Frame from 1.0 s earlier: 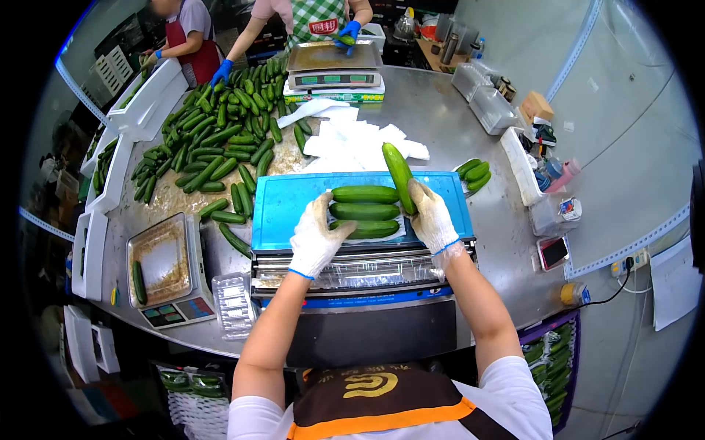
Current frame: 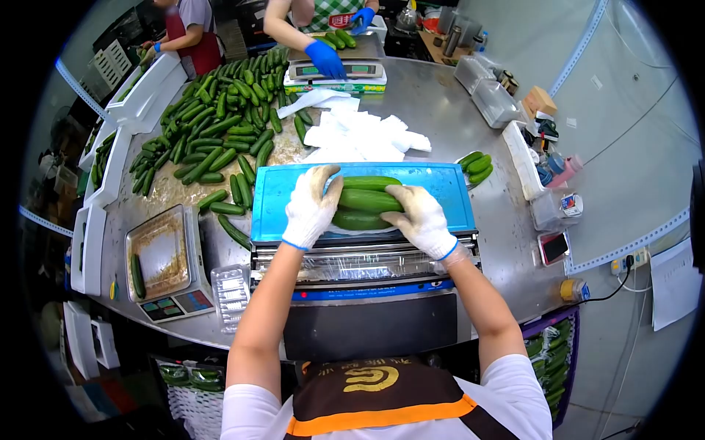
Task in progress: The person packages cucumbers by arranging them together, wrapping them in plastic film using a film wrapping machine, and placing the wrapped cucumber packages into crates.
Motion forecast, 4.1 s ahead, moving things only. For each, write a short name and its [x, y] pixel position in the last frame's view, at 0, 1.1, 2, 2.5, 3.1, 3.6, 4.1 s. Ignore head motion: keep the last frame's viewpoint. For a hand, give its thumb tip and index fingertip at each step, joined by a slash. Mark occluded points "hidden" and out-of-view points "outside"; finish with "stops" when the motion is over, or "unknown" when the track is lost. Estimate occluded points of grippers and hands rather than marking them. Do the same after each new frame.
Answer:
large green cucumber: [369, 200] [342, 179] [367, 204] stops
clear plastic wrapping film: [363, 264] [363, 264] [363, 264] [370, 265] [385, 298] [363, 205] [368, 210]
left hand: [341, 182]/[333, 166] [363, 204]/[356, 171] [340, 190]/[337, 177] [287, 255]/[269, 256] [281, 300]/[278, 320] [317, 159]/[317, 167] [352, 214]/[321, 195]
right hand: [388, 215]/[393, 186] [372, 188]/[359, 185] [389, 187]/[396, 174] [457, 247]/[479, 219] [489, 295]/[469, 287] [403, 161]/[401, 160] [398, 209]/[406, 208]

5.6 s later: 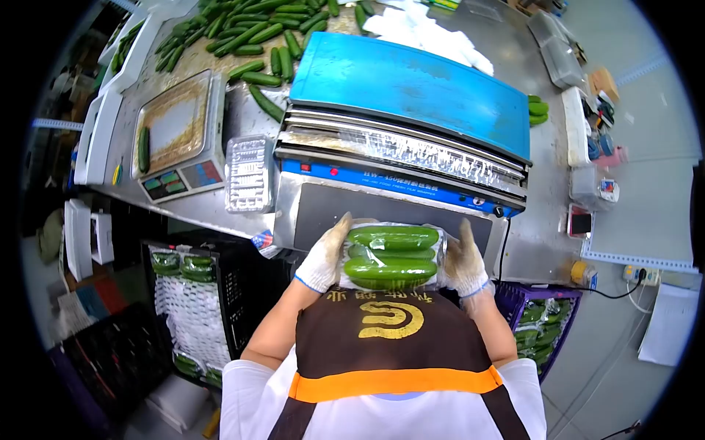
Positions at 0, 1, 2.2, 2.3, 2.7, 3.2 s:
large green cucumber: [390, 267] [312, 275] [206, 366] [214, 362] [210, 361] [175, 349]
clear tray of cucumbers: [392, 256] [320, 267] [207, 363] [215, 359] [211, 357] [177, 348]
clear plastic wrapping film: [392, 256] [328, 255] [214, 358] [222, 354] [218, 353] [183, 343]
left hand: [347, 213]/[375, 224] [319, 283]/[295, 245] [197, 359]/[207, 365] [206, 356]/[215, 367] [205, 354]/[209, 367] [172, 344]/[177, 360]
right hand: [465, 220]/[423, 227] [360, 297]/[354, 232] [211, 314]/[203, 300] [214, 314]/[207, 302] [222, 319]/[214, 307] [221, 320]/[214, 309]

